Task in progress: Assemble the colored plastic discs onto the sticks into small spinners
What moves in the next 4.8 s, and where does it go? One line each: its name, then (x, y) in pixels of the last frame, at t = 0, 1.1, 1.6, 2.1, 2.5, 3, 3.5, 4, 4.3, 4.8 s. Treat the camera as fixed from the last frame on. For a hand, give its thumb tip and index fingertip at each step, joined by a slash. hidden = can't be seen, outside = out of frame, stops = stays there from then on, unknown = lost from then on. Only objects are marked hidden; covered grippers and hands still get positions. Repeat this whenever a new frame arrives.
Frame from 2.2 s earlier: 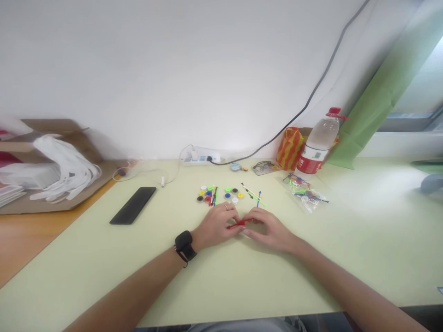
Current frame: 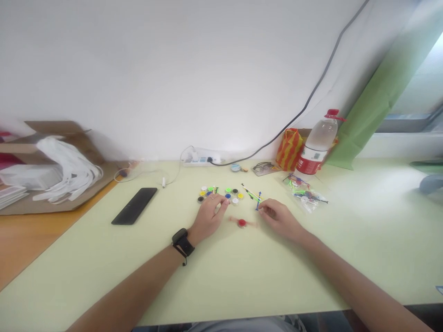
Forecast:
red disc-and-stick spinner: (242, 222) (242, 222) (242, 222) (242, 222) (242, 222) (242, 222) (242, 222) (242, 221) (246, 219) (243, 212)
blue plastic stick: (258, 201) (258, 201) (258, 201) (258, 200) (259, 200) (268, 198) (261, 204) (257, 203) stops
left hand: (227, 201)/(230, 206) (230, 204)/(231, 209) (230, 204)/(231, 210) (230, 205)/(231, 210) (231, 205)/(231, 211) (231, 205)/(231, 211) (233, 209)/(234, 210) (245, 226)/(245, 221) (242, 211)/(250, 212) (243, 215)/(244, 210)
right hand: (262, 213)/(259, 212) (262, 214)/(259, 209) (266, 207)/(264, 199) (262, 215)/(256, 204) (261, 214)/(256, 202) (267, 203)/(264, 197) (266, 204)/(263, 204) (249, 223)/(246, 227) (255, 218)/(251, 222) (257, 217)/(250, 206)

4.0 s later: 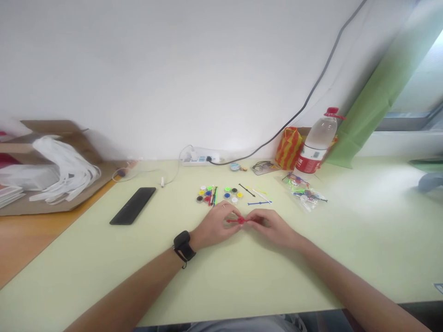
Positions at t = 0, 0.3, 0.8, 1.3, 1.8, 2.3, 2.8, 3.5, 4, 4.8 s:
red disc-and-stick spinner: (241, 220) (245, 219) (242, 212) (244, 214) (243, 213) (244, 214) (244, 214) (244, 214) (245, 215) (237, 206)
left hand: (244, 226)/(244, 221) (240, 210)/(249, 211) (242, 215)/(243, 210) (242, 215)/(241, 210) (242, 214)/(241, 210) (243, 216)/(243, 212) (243, 215)/(243, 211) (243, 216)/(243, 213) (243, 216)/(244, 213) (237, 206)/(237, 203)
right hand: (248, 223)/(245, 227) (254, 217)/(250, 221) (256, 216)/(249, 206) (253, 222)/(253, 196) (255, 215)/(251, 207) (252, 216)/(256, 217) (253, 216)/(251, 201) (252, 214)/(253, 212) (253, 221)/(254, 194) (261, 211)/(256, 205)

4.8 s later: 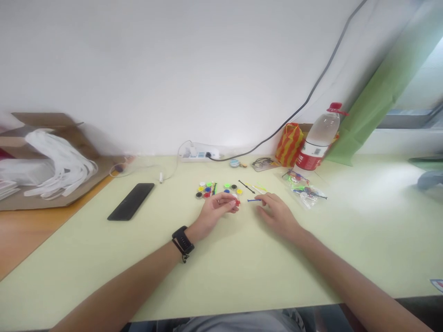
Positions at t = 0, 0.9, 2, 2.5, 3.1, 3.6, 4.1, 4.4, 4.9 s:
red disc-and-stick spinner: (237, 203) (217, 186) (216, 186) (216, 187) (216, 187) (215, 186) (231, 202) (236, 201) (280, 185)
blue plastic stick: (255, 200) (241, 206) (235, 198) (236, 200) (235, 201) (240, 205) (241, 185) (238, 190) (283, 178)
left hand: (236, 203)/(237, 199) (214, 187)/(217, 183) (213, 188)/(215, 185) (214, 188)/(215, 186) (214, 188)/(215, 186) (213, 187)/(215, 186) (230, 203)/(228, 201) (233, 203)/(234, 201) (229, 209)/(233, 198)
right hand: (261, 208)/(256, 201) (251, 213)/(245, 214) (240, 205)/(232, 202) (239, 207)/(231, 204) (241, 209)/(230, 206) (250, 209)/(248, 217) (241, 203)/(237, 192) (241, 204)/(237, 203) (282, 189)/(287, 192)

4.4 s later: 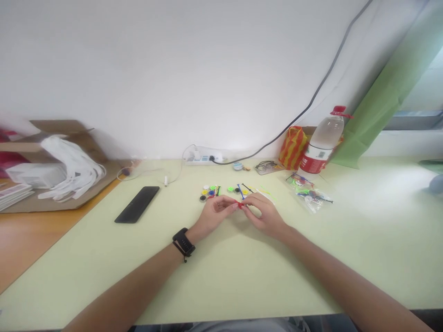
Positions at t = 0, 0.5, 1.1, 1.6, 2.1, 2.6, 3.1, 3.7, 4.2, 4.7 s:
red disc-and-stick spinner: (240, 205) (284, 188) (283, 191) (281, 194) stops
blue plastic stick: (242, 194) (287, 181) (272, 179) (245, 209) (235, 209) (239, 214) (233, 204) (238, 201) (238, 207) (239, 206)
blue plastic disc: (230, 194) (230, 194) (239, 216) (236, 208) (237, 208) (238, 213) (233, 201) (237, 200) (238, 206) (237, 205)
left hand: (237, 206)/(238, 204) (233, 212)/(237, 201) (244, 220)/(241, 216) (242, 214)/(239, 207) (241, 211)/(239, 206) (243, 219)/(241, 215) (236, 205)/(231, 200) (237, 207)/(235, 200) stops
right hand: (246, 208)/(241, 206) (286, 192)/(291, 195) (276, 187)/(275, 187) (246, 211)/(240, 213) (245, 212)/(241, 216) (246, 205)/(246, 201) (242, 207)/(242, 202) (243, 205)/(244, 204) (245, 205)/(244, 203) (248, 205)/(243, 188)

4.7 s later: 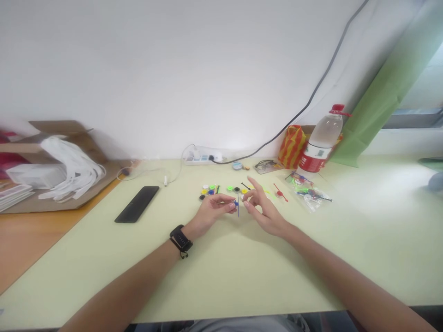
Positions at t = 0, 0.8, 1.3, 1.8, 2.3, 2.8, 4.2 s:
right hand: (247, 204)/(242, 187) (251, 195)/(252, 196) (260, 186)/(261, 188) (240, 212)/(240, 213) (248, 199)/(261, 222) (242, 209)/(243, 206) (241, 211)/(243, 209)

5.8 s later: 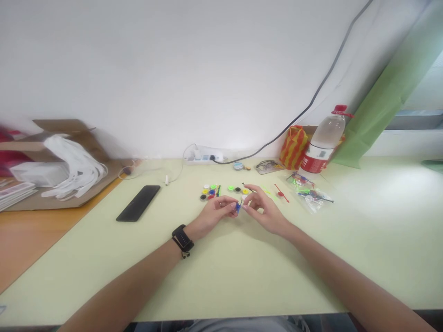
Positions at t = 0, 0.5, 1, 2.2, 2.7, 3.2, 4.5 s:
blue plastic stick: (239, 207) (238, 206) (239, 208) (239, 208) (239, 208) (239, 207) (286, 177)
blue plastic disc: (237, 207) (237, 206) (238, 208) (238, 207) (238, 206) (238, 207) (287, 171)
right hand: (245, 207)/(243, 189) (247, 200)/(253, 214) (243, 209)/(245, 207) (242, 209)/(244, 206) (245, 207)/(244, 188) (243, 207)/(247, 207) (288, 172)/(293, 179)

